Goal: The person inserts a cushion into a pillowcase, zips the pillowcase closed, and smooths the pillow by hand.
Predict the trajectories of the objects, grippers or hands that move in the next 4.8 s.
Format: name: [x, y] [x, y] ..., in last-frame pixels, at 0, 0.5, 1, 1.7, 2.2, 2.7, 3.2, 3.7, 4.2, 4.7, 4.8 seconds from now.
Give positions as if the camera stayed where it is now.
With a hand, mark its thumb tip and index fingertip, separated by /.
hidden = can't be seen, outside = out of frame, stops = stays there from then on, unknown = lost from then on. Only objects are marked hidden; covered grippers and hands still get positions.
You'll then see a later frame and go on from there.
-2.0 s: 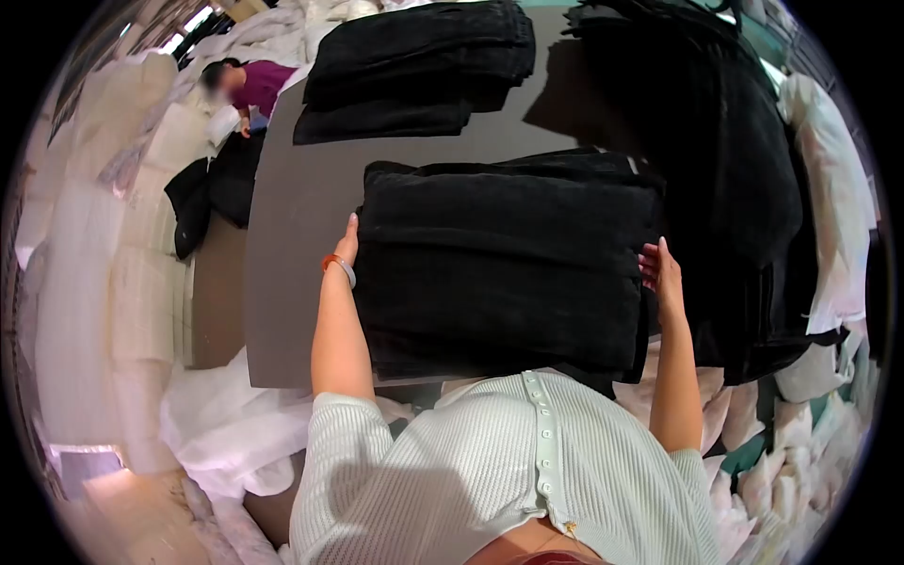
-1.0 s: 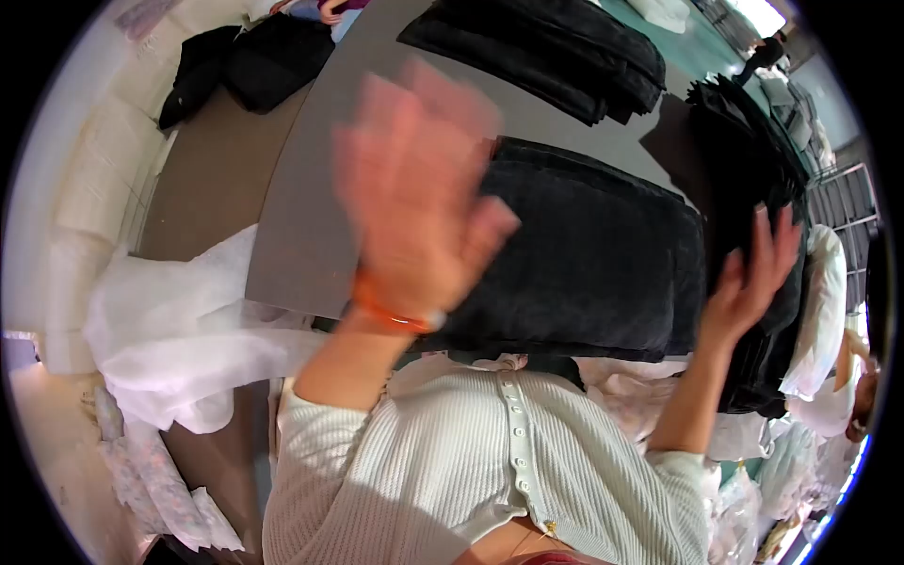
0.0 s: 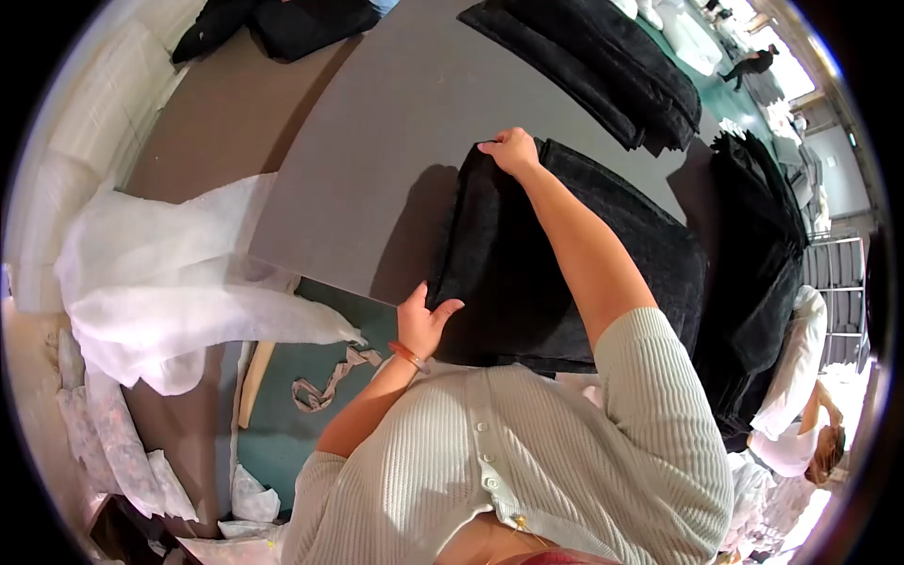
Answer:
black velvet pillow: [544, 268] [568, 264] [568, 264] [568, 264] [568, 264] [568, 264] [568, 264] [574, 275] [656, 374] [644, 526] [630, 529]
left hand: [466, 301]/[443, 286] [669, 238]/[663, 155] [586, 269]/[589, 225] [593, 280]/[607, 239] [601, 259]/[610, 217] [559, 297]/[593, 254] [569, 290]/[579, 241] [477, 236]/[459, 229] [680, 315]/[677, 257] [712, 490]/[727, 477] [706, 495]/[720, 486]
right hand: [476, 146]/[489, 147] [723, 182]/[730, 157] [663, 297]/[683, 263] [636, 292]/[643, 250] [627, 271]/[635, 229] [620, 301]/[626, 248] [663, 302]/[685, 294] [672, 339]/[668, 342] [635, 490]/[623, 472] outside/[556, 560] outside

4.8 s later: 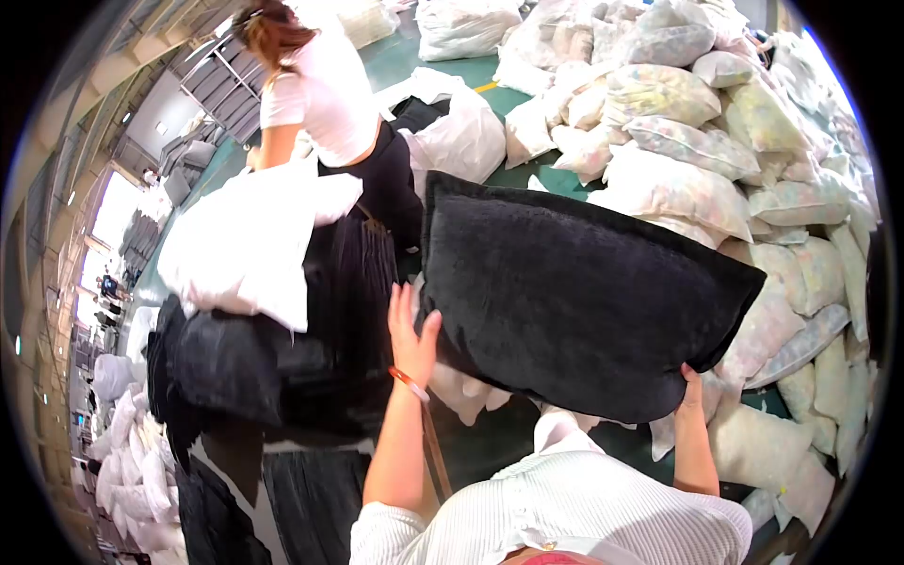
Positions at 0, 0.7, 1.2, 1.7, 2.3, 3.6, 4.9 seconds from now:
black velvet pillow: [579, 299] [490, 49] [400, 84] hidden hidden hidden hidden
white cushion with pastel filling: hidden hidden hidden hidden hidden [622, 293] [441, 281]
left hand: [438, 316]/[407, 287] [446, 403]/[436, 406] [454, 422]/[445, 425] [469, 501]/[458, 496] outside [401, 528]/[355, 521] outside/[378, 564]
right hand: [680, 362]/[668, 350] [510, 54]/[518, 56] [468, 132]/[463, 136] [505, 319]/[507, 325] [343, 485]/[327, 472] [639, 332]/[632, 350] [586, 304]/[565, 295]

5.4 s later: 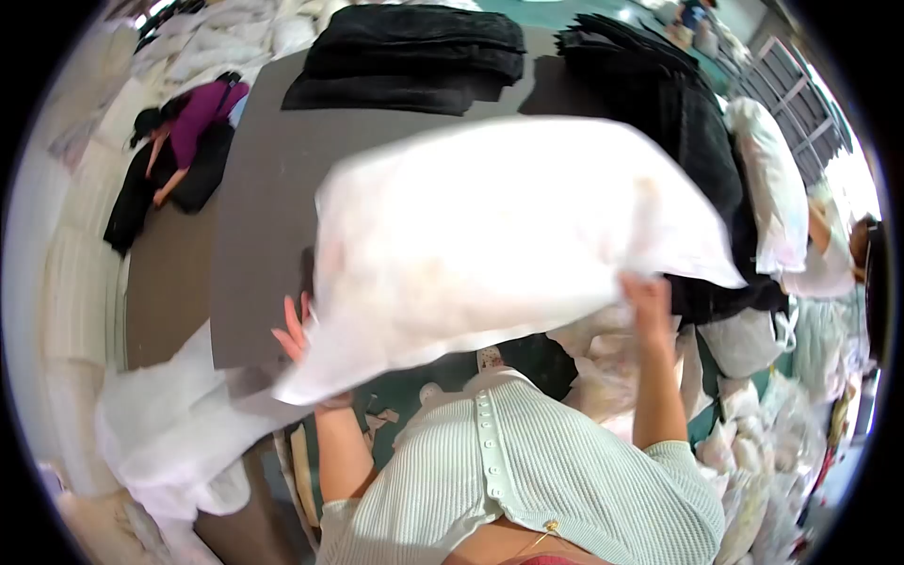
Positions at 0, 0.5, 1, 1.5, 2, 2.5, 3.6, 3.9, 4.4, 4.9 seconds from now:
white cushion with pastel filling: [494, 240] [508, 232] [533, 216] [530, 171] [494, 141] [454, 168] [515, 166] [558, 188] [539, 192] [525, 208]
left hand: [273, 336]/[296, 297] [379, 167]/[361, 137] [427, 229]/[407, 196] [349, 200]/[321, 176] [319, 185]/[290, 167] [448, 231]/[429, 190] [326, 218]/[296, 210] [442, 199]/[453, 176] [557, 226]/[544, 196] [522, 253]/[535, 230]
right hand: [622, 277]/[623, 295] [528, 129]/[526, 100] [495, 218]/[495, 177] [622, 160]/[624, 128] [658, 183]/[654, 154] [497, 248]/[495, 191] [616, 184]/[610, 184] [604, 238]/[592, 221] [567, 204]/[551, 186] [607, 237]/[559, 227]

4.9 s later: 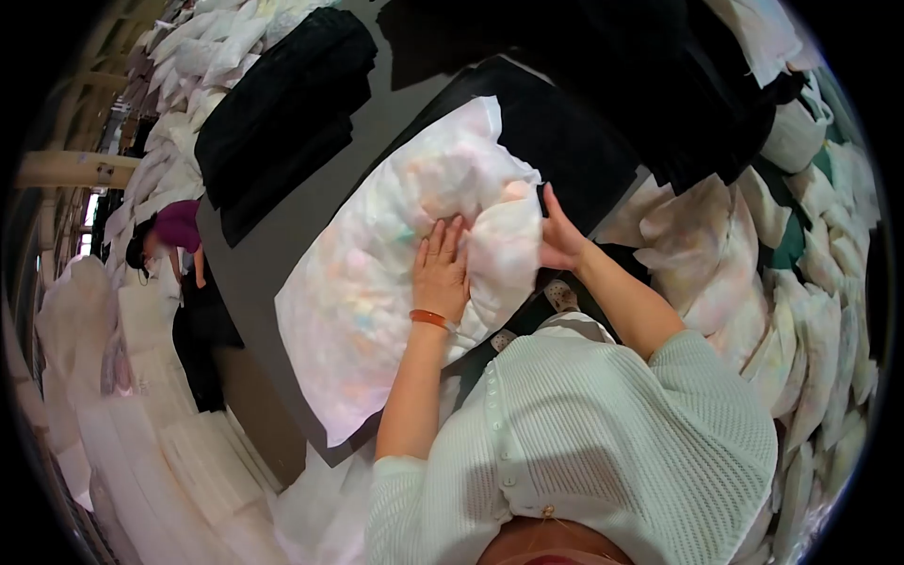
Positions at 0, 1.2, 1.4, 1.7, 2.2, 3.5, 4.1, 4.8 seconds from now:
white cushion with pastel filling: [410, 268] [406, 284] [417, 267] [445, 262] [421, 272] [428, 276] [396, 322] [351, 356]
left hand: [470, 266]/[467, 233] [441, 232]/[403, 196] [434, 217]/[403, 184] [484, 222]/[467, 177] [465, 232]/[437, 186] [518, 271]/[521, 228] [401, 345]/[363, 329] [327, 369]/[297, 365]
right hand: [549, 182]/[489, 213] [468, 195]/[445, 207] [487, 184]/[473, 198] [513, 205]/[492, 210] [499, 213]/[481, 223] [604, 196]/[567, 209] [333, 275]/[335, 237] [353, 336]/[318, 330]

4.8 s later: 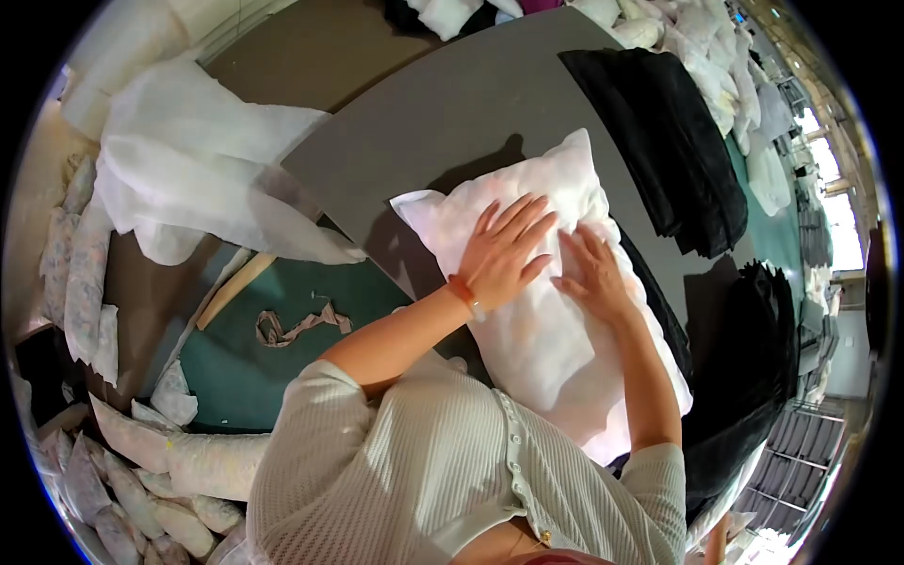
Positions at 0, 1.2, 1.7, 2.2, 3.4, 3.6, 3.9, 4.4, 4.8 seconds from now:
white cushion with pastel filling: [551, 290] [540, 260] [549, 262] [575, 300] [596, 338] [599, 341] [598, 347] [571, 314] [566, 330]
left hand: [543, 262]/[550, 217] [512, 226]/[519, 182] [525, 210]/[532, 174] [568, 259]/[590, 231] [584, 316]/[622, 303] [610, 303]/[642, 289] [597, 298]/[624, 279] [446, 191]/[439, 183] [418, 152]/[401, 136]
right hand: [559, 282]/[564, 235] [536, 269]/[542, 229] [557, 260]/[562, 222] [571, 330]/[606, 315] [610, 375]/[636, 375] [627, 360]/[653, 361] [627, 375]/[652, 373] [646, 301]/[649, 301] [670, 402]/[678, 409]

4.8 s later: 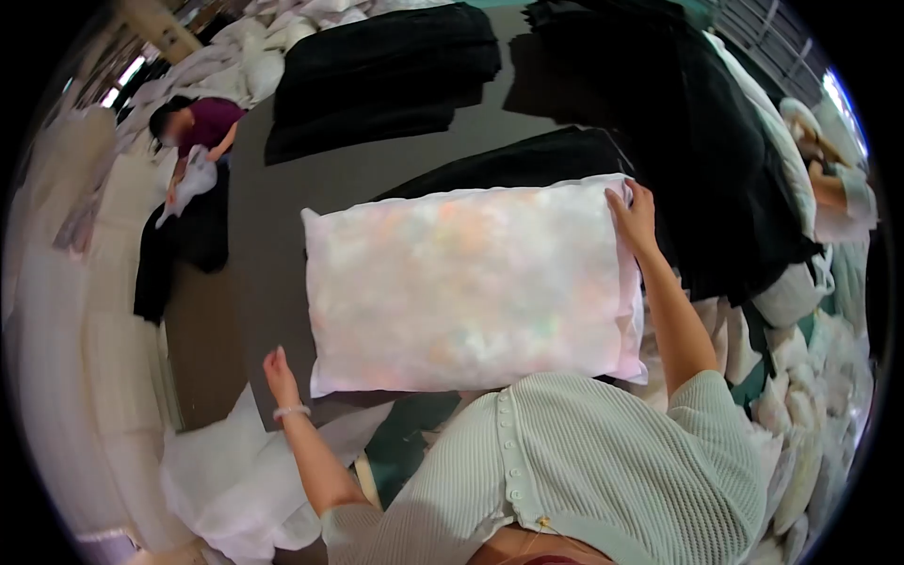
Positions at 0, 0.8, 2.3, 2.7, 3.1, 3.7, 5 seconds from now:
white cushion with pastel filling: [473, 287] [561, 235] [537, 256] [554, 239] [542, 249] [507, 255] [522, 259]
empty black pillowcase: [523, 164] [523, 164] [523, 164] [523, 164] [523, 164] [598, 149] [526, 161]
left hand: [283, 348]/[272, 349] [567, 297]/[557, 240] [469, 134]/[467, 122] [557, 83]/[539, 91] [526, 151]/[529, 132] [585, 190]/[584, 183] [428, 213]/[419, 196]
right hand: [607, 193]/[627, 179] [564, 223]/[576, 213] [502, 197]/[519, 197] [534, 187]/[552, 160] [571, 189]/[581, 153] [575, 145]/[583, 133] [451, 265]/[465, 223]

